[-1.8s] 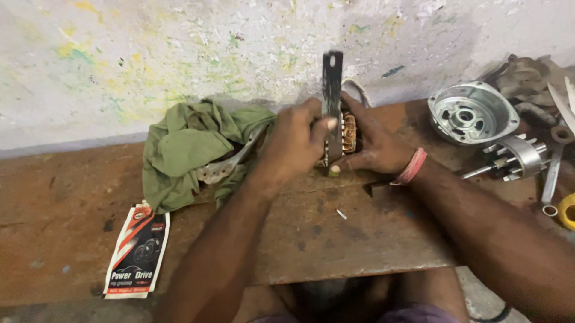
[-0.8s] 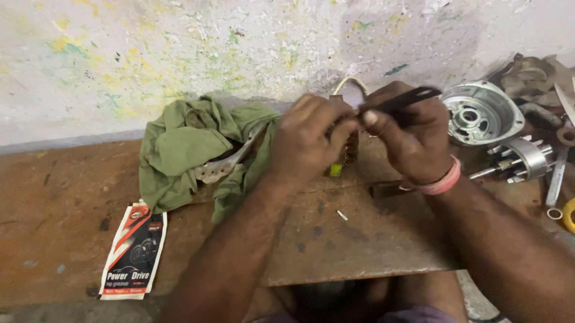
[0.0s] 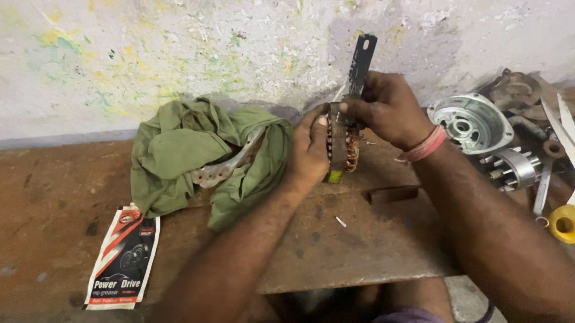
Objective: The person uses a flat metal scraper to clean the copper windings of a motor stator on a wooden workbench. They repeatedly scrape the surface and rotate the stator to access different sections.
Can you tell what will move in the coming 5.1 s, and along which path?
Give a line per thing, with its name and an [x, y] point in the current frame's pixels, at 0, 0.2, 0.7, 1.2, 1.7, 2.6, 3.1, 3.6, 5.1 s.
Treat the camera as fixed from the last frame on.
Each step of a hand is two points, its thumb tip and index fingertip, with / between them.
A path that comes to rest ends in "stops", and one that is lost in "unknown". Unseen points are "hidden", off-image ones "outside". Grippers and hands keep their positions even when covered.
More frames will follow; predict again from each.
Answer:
flat black metal scraper blade: [358, 75] [353, 90] [362, 72] [369, 77] [367, 90] [366, 79] [361, 92] [362, 101] [417, 75]
left hand: [323, 120]/[331, 107] [322, 117]/[330, 105] [324, 118]/[331, 107] [326, 117]/[331, 109] [326, 118]/[332, 107] [326, 116]/[332, 104] [324, 115]/[331, 106] [324, 114]/[331, 105] [343, 168]/[332, 180]
right hand: [343, 105]/[346, 98] [342, 119]/[341, 114] [346, 103]/[346, 101] [348, 105]/[350, 105] [349, 106]/[349, 104] [347, 107]/[347, 104] [341, 113]/[341, 105] [342, 124]/[340, 116] [393, 91]/[394, 95]

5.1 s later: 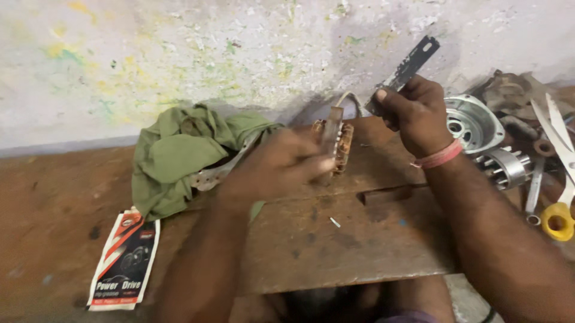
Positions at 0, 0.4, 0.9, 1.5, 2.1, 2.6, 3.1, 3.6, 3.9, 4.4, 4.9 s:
flat black metal scraper blade: [402, 75] [385, 86] [380, 90] [380, 89] [373, 93] [368, 88] [362, 82] [358, 84] [352, 89] [358, 88] [350, 104]
motor stator with copper windings: [333, 145] [332, 145] [330, 144] [343, 156] [334, 160] [332, 150] stops
left hand: [330, 166]/[321, 179] [330, 105]/[319, 101] [321, 122]/[315, 93] [334, 161]/[327, 107] [341, 130]/[333, 116] [323, 109]/[324, 114] [316, 122]/[313, 130] [315, 109]/[325, 115] [315, 109]/[322, 120] stops
right hand: [380, 91]/[381, 95] [373, 95]/[368, 100] [371, 110]/[357, 104] [369, 108]/[363, 105] [365, 109]/[354, 110] [353, 106]/[355, 104] [343, 115]/[342, 111] [346, 115]/[344, 109] [340, 119]/[343, 119] [339, 115]/[344, 118] [338, 122]/[338, 124]

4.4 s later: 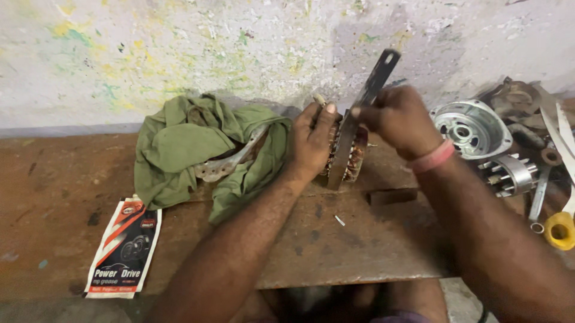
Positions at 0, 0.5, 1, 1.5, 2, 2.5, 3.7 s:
flat black metal scraper blade: [372, 89] [363, 105] [372, 80] [365, 99] [367, 97] [375, 84] [376, 86]

